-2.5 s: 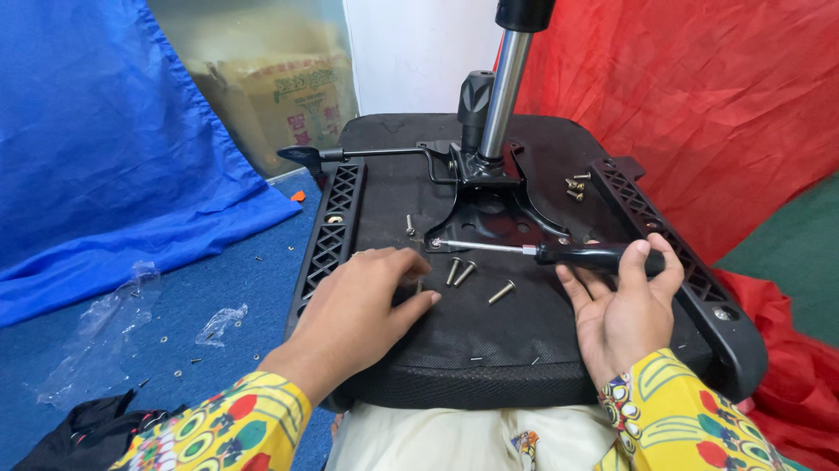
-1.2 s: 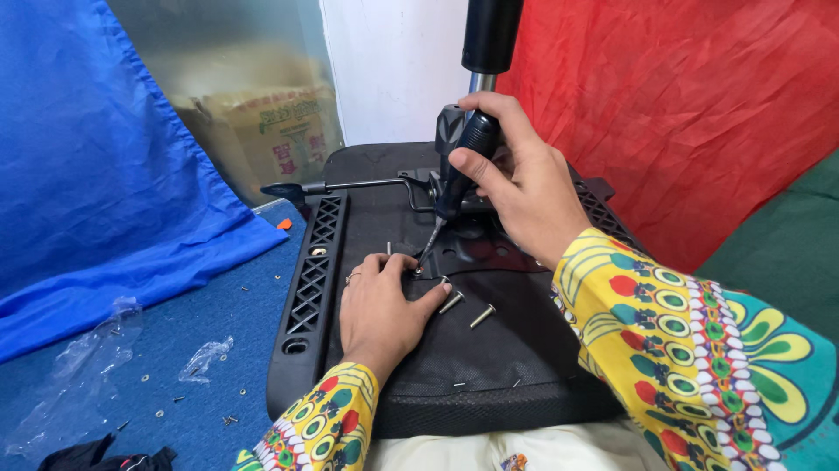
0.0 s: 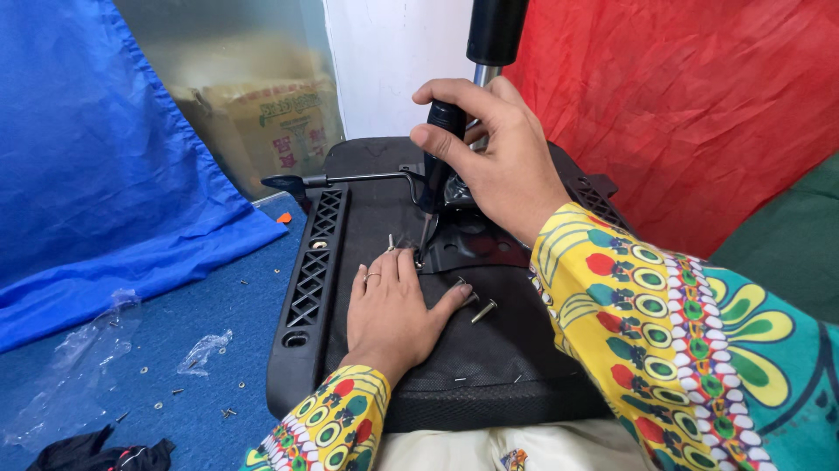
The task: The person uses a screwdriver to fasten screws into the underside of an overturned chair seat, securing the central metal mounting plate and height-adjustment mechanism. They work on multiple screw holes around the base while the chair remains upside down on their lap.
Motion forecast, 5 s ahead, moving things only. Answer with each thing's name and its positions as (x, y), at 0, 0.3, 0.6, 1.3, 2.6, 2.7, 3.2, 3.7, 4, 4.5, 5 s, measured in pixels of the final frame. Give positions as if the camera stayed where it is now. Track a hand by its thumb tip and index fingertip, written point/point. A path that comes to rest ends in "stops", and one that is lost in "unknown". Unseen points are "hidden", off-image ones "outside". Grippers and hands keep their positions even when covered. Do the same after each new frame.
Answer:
black-handled screwdriver: (435, 181) (432, 177) (440, 177) (442, 175) (437, 179) (442, 176) (443, 179) (439, 174) (447, 168) (446, 171) (433, 177)
left hand: (465, 289)/(403, 248) (478, 306)/(407, 247) (463, 286)/(404, 250) (433, 283)/(405, 264) stops
right hand: (421, 140)/(428, 104) (432, 113)/(415, 63) (441, 116)/(435, 80) (454, 105)/(433, 64) (429, 130)/(421, 91) (433, 135)/(441, 102) (431, 148)/(441, 103) (430, 120)/(430, 89) (459, 92)/(446, 64) (464, 107)/(449, 79) (437, 114)/(429, 86)

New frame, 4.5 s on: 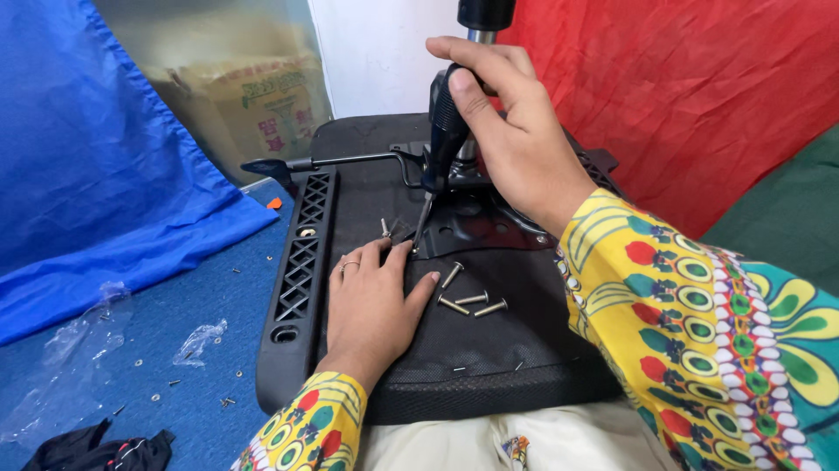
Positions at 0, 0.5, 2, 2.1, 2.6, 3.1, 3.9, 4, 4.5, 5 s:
black-handled screwdriver: (439, 157) (425, 164) (423, 162) (423, 162) (430, 158) stops
right hand: (458, 85)/(440, 52) (428, 94)/(419, 61) (412, 107)/(414, 69) (408, 100)/(415, 68) (420, 94)/(424, 71) (407, 100)/(415, 71) (432, 84)/(428, 23) (437, 102)/(430, 48) (431, 72)/(409, 39) (442, 66)/(421, 37)

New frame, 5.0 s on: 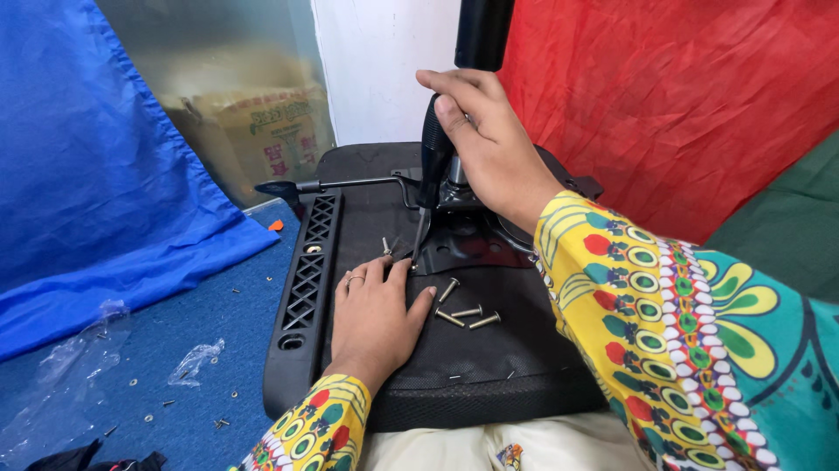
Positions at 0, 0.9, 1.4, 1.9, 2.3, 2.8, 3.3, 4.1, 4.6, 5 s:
right hand: (440, 101)/(422, 76) (425, 131)/(420, 102) (420, 119)/(406, 91) (433, 103)/(410, 70) (412, 122)/(402, 91) (417, 117)/(403, 91) (418, 129)/(417, 107) (411, 116)/(396, 72) (395, 110)/(378, 70) (396, 128)/(391, 92)

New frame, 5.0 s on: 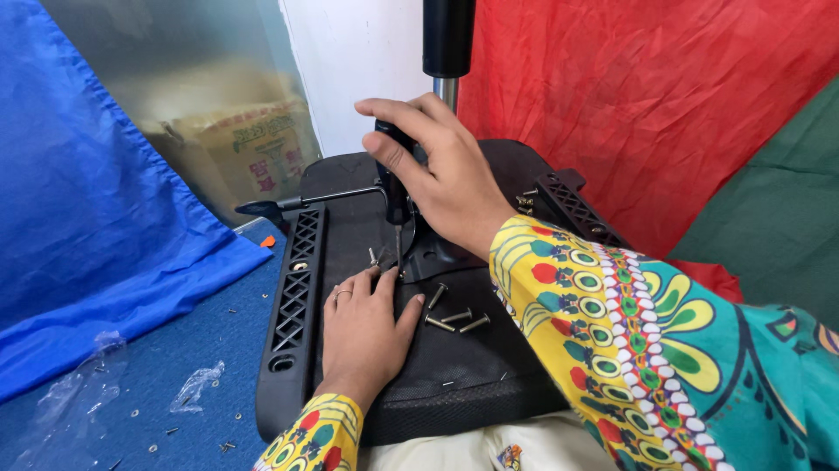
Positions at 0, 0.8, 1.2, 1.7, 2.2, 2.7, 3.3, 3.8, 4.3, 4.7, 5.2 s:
right hand: (370, 143)/(363, 107) (368, 141)/(358, 107) (364, 122)/(348, 89) (378, 114)/(364, 88) (386, 136)/(378, 116) (388, 156)/(390, 125) (388, 141)/(384, 114) (383, 142)/(385, 121) (382, 139)/(384, 118) (378, 144)/(370, 119) (377, 142)/(367, 122)

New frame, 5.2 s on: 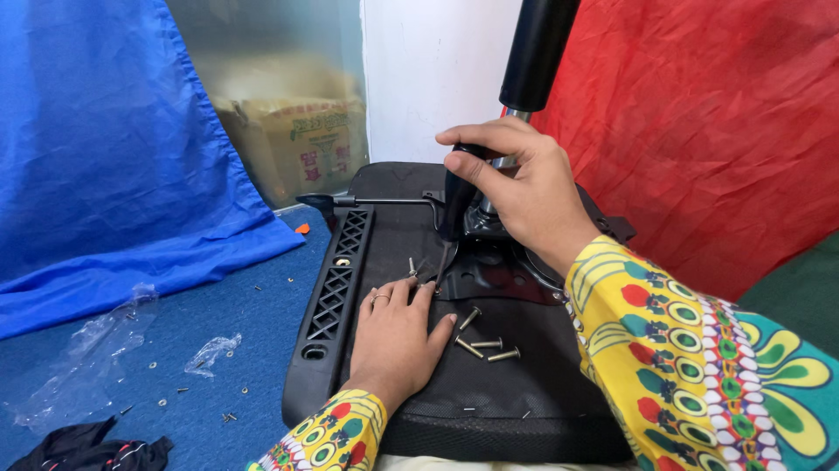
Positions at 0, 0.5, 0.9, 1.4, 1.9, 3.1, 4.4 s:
right hand: (450, 161)/(443, 140) (454, 153)/(438, 134) (453, 147)/(431, 128) (445, 151)/(427, 133) (450, 151)/(440, 132) (471, 138)/(456, 114) (460, 153)/(464, 146)

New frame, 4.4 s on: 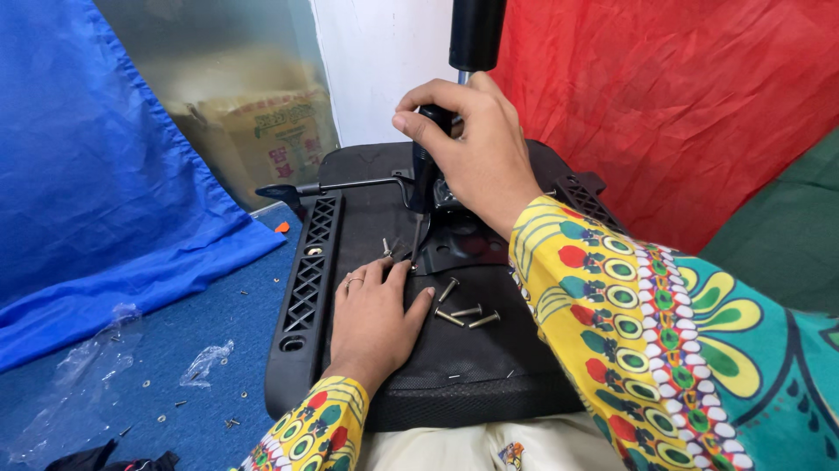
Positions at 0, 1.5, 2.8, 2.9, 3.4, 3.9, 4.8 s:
right hand: (406, 124)/(411, 117) (392, 115)/(380, 93) (433, 118)/(438, 100) (445, 101)/(440, 94) (414, 114)/(416, 92) (422, 118)/(426, 102) (407, 138)/(415, 117)

